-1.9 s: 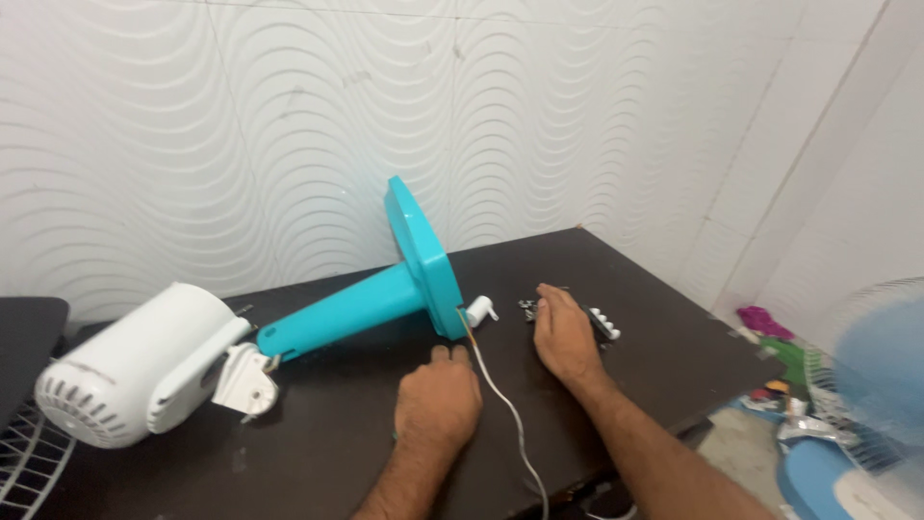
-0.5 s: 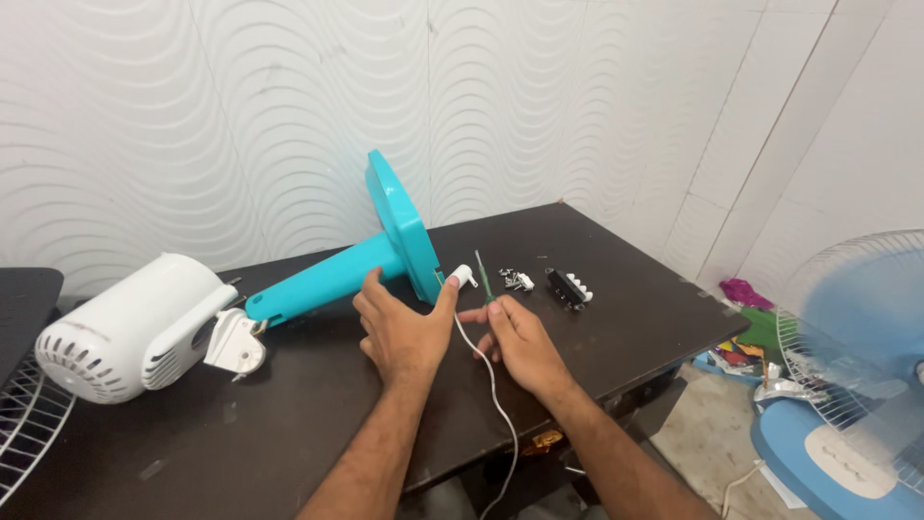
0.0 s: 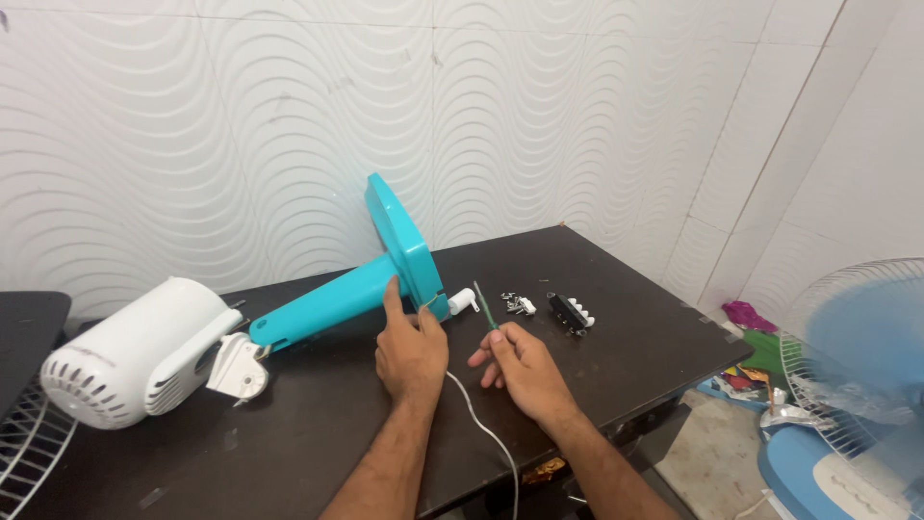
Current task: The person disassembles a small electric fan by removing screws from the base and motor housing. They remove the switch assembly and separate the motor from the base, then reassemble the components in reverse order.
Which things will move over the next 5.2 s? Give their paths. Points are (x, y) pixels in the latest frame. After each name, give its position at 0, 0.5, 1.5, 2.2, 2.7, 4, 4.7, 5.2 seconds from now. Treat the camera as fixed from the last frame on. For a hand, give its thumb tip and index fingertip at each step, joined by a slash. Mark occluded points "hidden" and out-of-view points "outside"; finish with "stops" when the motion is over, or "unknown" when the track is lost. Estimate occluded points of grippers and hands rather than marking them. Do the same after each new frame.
teal fan base with stand: (387, 274) (407, 311) (362, 329) stops
green screwdriver: (488, 313) (508, 299) (418, 344) (514, 334) (516, 325) (568, 283) (521, 292) (582, 269)
small bolt with white knob: (524, 305) (524, 305) (524, 305) (524, 305) (524, 305) (524, 305) (543, 293) (557, 285)
white plug with cord: (462, 300) (467, 381) (373, 424) (363, 426) (365, 428) stops
left hand: (430, 307)/(391, 277) (373, 359)/(389, 336) (306, 364)/(290, 341) (304, 360)/(289, 342) (313, 367)/(289, 350) (329, 353)/(275, 300) (330, 361)/(282, 311) (333, 363)/(287, 312)
right hand: (495, 333)/(483, 350) (509, 320)/(493, 333) (412, 361)/(420, 362) (492, 320)/(501, 342) (510, 336)/(522, 346) (554, 289)/(566, 297) (527, 302)/(537, 299) (571, 291)/(582, 292)

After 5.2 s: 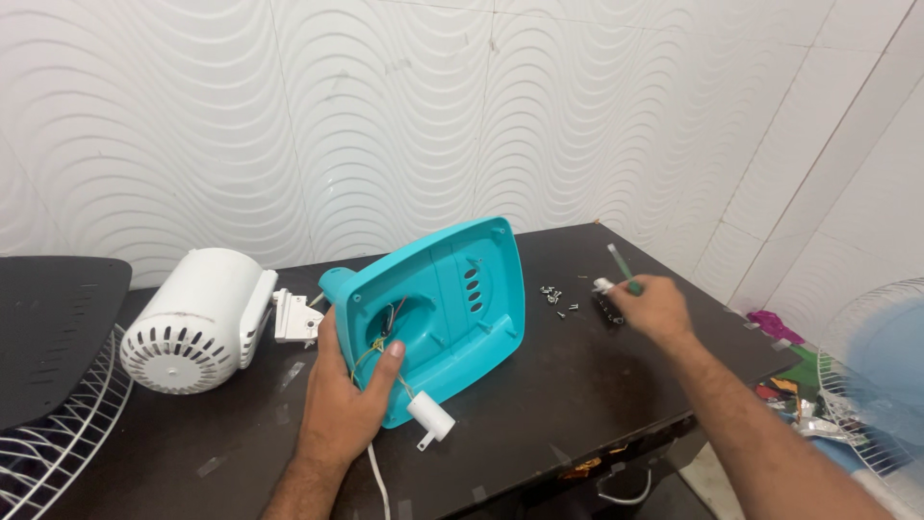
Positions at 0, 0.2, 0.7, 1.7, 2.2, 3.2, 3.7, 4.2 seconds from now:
teal fan base with stand: (429, 318) (430, 315) (430, 314) (417, 341) (418, 345) (418, 341) (415, 338) (415, 332)
green screwdriver: (625, 272) (674, 281) (682, 268) (634, 300) (529, 340) (497, 348) (542, 335) (520, 333)
black switch assembly with white buttons: (606, 306) (606, 306) (606, 306) (576, 279) (485, 322) (474, 317) stops
small bolt with white knob: (602, 286) (651, 294) (644, 305) stops
white plug with cord: (430, 417) (432, 415) (433, 417) (407, 459) stops
left hand: (398, 347)/(351, 295) (399, 345)/(353, 295) (394, 346)/(357, 304) (331, 355)/(300, 305) (469, 235)/(455, 242) (470, 316)/(445, 258) (467, 315)/(444, 257) (461, 316)/(450, 239)
right hand: (613, 293)/(623, 295) (655, 298)/(667, 302) (660, 272)/(665, 282) (602, 296)/(589, 305) (496, 345)/(494, 346) (478, 342)/(482, 335) (522, 325)/(517, 330) (485, 344)/(498, 336)

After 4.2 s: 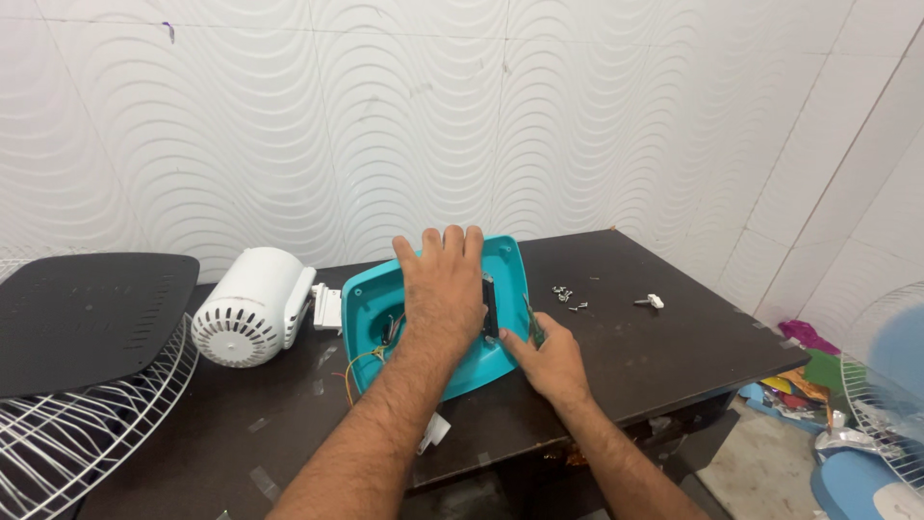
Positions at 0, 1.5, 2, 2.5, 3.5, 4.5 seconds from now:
left hand: (478, 306)/(467, 237) (484, 317)/(468, 239) stops
right hand: (501, 334)/(514, 328) (500, 333)/(509, 336) (498, 331)/(507, 334) (524, 313)/(525, 321) (535, 329)/(557, 299) (584, 302)/(563, 309)

